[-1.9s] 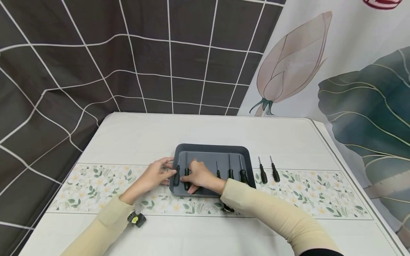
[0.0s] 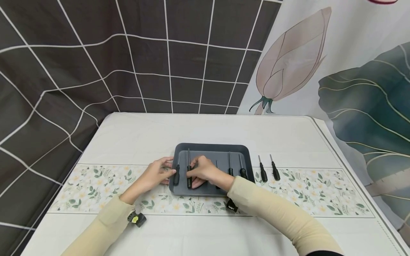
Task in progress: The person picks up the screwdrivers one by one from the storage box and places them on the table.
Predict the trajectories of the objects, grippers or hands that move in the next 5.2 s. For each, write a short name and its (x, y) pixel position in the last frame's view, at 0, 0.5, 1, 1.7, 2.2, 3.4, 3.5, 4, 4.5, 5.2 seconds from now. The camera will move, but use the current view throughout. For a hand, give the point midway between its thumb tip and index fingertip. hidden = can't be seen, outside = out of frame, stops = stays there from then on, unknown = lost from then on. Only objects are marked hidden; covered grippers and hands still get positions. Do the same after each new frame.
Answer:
long black-handled screwdriver: (189, 170) (190, 170) (194, 169) (202, 167) (212, 166) (232, 163) (234, 162) (244, 161) (255, 160) (272, 160)
right hand: (190, 172) (191, 172) (195, 171) (205, 168) (215, 167) (237, 164) (239, 164) (249, 162) (260, 161) (276, 161)

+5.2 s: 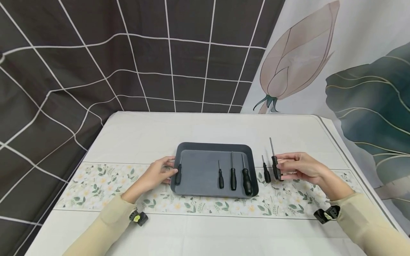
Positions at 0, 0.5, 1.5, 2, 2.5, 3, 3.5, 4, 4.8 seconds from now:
long black-handled screwdriver: (275, 161) (284, 161) (291, 165) stops
right hand: (279, 162) (288, 163) (297, 167) (296, 168) (297, 167) (297, 168) (298, 166) (298, 162) (282, 161)

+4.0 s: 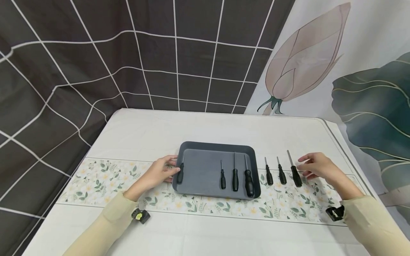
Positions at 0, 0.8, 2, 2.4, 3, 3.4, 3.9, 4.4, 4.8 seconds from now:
right hand: (302, 165) (285, 163) (238, 166) (226, 167) (213, 167) (207, 168) (197, 168) (191, 169) (190, 170)

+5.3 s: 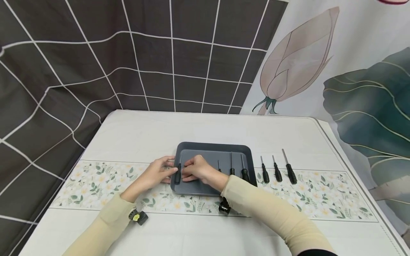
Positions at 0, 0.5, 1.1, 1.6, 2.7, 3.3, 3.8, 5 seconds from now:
short black-handled screwdriver: (179, 169) (179, 170) (178, 170) (178, 171) (183, 169) (186, 165) (188, 163) (202, 160)
right hand: (184, 169) (182, 172) (180, 173) (178, 173) (184, 172) (188, 168) (190, 165) (205, 162)

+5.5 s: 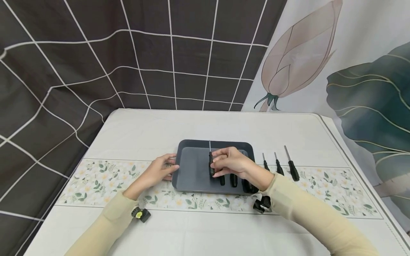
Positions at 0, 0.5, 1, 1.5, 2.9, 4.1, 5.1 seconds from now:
short black-handled screwdriver: (211, 159) (222, 159) (232, 157) (242, 159) (257, 157) (280, 152) (303, 155)
right hand: (215, 161) (226, 161) (237, 161) (246, 163) (261, 160) (286, 155) (311, 158)

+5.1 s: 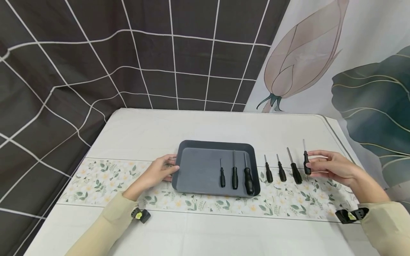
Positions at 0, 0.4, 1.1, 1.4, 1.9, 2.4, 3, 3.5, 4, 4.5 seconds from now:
short black-handled screwdriver: (306, 157) (309, 161) (309, 164) (309, 166) stops
right hand: (314, 160) (316, 163) (314, 167) (312, 169) (314, 170) (315, 171) (314, 171) (316, 168) (312, 161) (292, 160)

